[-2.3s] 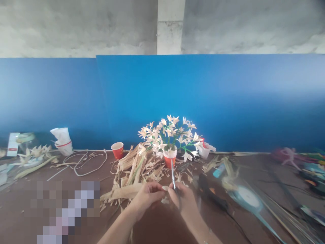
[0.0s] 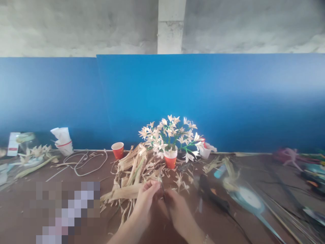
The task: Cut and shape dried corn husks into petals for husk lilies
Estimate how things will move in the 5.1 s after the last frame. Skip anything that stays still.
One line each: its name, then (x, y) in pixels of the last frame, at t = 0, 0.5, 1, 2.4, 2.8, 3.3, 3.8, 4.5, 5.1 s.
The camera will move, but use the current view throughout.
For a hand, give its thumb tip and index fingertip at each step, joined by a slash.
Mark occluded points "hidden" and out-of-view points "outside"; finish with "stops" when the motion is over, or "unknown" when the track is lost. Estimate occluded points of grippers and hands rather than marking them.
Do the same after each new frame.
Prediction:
metal scissors: (164, 192) (164, 193) (164, 193) (171, 185) (176, 182) (175, 184) (167, 197) (155, 217) hidden
small corn husk petal: (159, 180) (159, 180) (158, 180) (161, 187) hidden hidden hidden hidden hidden
long greenish corn husk: (136, 170) (136, 170) (136, 170) (136, 170) (136, 170) (136, 170) (136, 170) (136, 170) (137, 163)
left hand: (161, 183)/(157, 189) (161, 183)/(157, 190) (161, 183)/(157, 189) (162, 187)/(160, 192) (158, 195)/(165, 193) (151, 180)/(153, 182) (139, 176)/(143, 178) (144, 176)/(146, 183) (136, 171)/(137, 171)
right hand: (160, 199)/(159, 201) (160, 200)/(159, 202) (160, 200)/(160, 204) (166, 194)/(168, 197) (171, 189)/(174, 191) (171, 189)/(174, 188) outside/(162, 231) (162, 218)/(158, 215) (156, 201)/(153, 200)

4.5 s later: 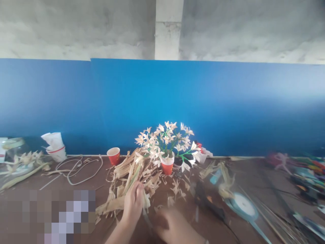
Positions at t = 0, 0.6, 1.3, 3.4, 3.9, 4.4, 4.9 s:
thin corn husk strip: hidden hidden hidden (104, 142) (138, 175) (143, 172) (150, 168)
left hand: (140, 185)/(142, 192) (132, 178)/(133, 178) (133, 164)/(133, 166) (106, 158)/(107, 162) (140, 177)/(135, 180) (140, 166)/(141, 172) (151, 168)/(150, 172)
right hand: (159, 229)/(154, 225) (153, 211)/(149, 210) (138, 183)/(137, 172) (151, 193)/(149, 193) (143, 175)/(138, 171) (151, 168)/(153, 174) (154, 167)/(152, 170)

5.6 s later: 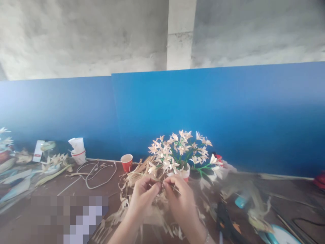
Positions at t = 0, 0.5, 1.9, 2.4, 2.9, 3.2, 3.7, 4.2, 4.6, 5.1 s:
left hand: (161, 183)/(161, 187) (149, 175)/(149, 179) (162, 189)/(153, 196) (160, 192)/(167, 196) (162, 189)/(167, 192) (160, 190)/(165, 190) (162, 191)/(166, 191) (163, 189)/(162, 199) (159, 186)/(156, 199) (154, 184)/(152, 195)
right hand: (166, 183)/(164, 187) (172, 180)/(169, 183) (168, 191)/(167, 196) (166, 186)/(169, 195) (166, 187)/(164, 191) (169, 192)/(165, 192) (168, 190)/(166, 193) (172, 194)/(166, 194) (173, 192)/(168, 193) (174, 191)/(169, 191)

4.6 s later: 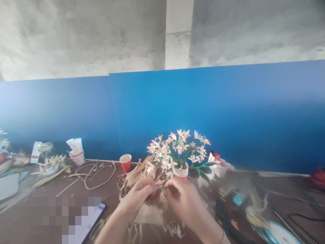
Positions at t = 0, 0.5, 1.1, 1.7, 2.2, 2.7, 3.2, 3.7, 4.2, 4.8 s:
thin corn husk strip: (161, 186) (160, 185) (165, 190) (165, 190) (166, 190) (167, 184) (167, 183) (166, 183) (167, 186) (173, 187)
left hand: (157, 186)/(155, 198) (152, 184)/(151, 194) (165, 195)/(167, 201) (165, 196)/(162, 199) (167, 201)/(162, 202) (161, 193)/(163, 196) (161, 192)/(164, 195) (163, 181)/(162, 187) (168, 186)/(169, 178) (177, 194)/(176, 199)
right hand: (171, 191)/(166, 192) (173, 190)/(167, 190) (172, 196)/(166, 199) (176, 192)/(169, 196) (177, 190)/(171, 195) (178, 185)/(174, 192) (178, 186)/(175, 191) (172, 192)/(170, 197) (172, 188)/(166, 188) (180, 187)/(181, 197)

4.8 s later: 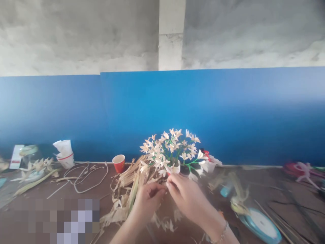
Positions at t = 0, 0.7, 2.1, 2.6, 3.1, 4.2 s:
black hot glue gun: (213, 209) (213, 209) (212, 209) (193, 205) (186, 204) (184, 199)
thin corn husk strip: (165, 184) (181, 207) (174, 203) (173, 209) (171, 216) (170, 209)
left hand: (169, 191)/(168, 195) (186, 209)/(185, 223) (175, 204)/(173, 211) (177, 221)/(174, 228) (173, 217)/(172, 222) (167, 217)/(168, 223)
right hand: (172, 183)/(173, 193) (183, 209)/(181, 214) (217, 219)/(210, 209) (180, 207)/(180, 206) (174, 208)/(175, 211) (172, 200)/(174, 202)

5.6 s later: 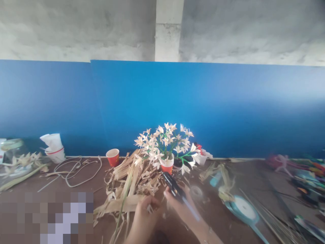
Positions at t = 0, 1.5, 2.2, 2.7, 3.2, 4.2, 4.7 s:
black hot glue gun: (176, 188) hidden (171, 206) (171, 206) (171, 207) (184, 206) (202, 197)
thin corn husk strip: (162, 202) (154, 194) (154, 196) (154, 196) (155, 196) (154, 193) (153, 190)
left hand: (163, 208)/(162, 208) (154, 197)/(153, 204) (157, 198)/(154, 205) (157, 199)/(153, 205) (157, 198)/(154, 205) (154, 197)/(154, 203) (152, 194)/(152, 198)

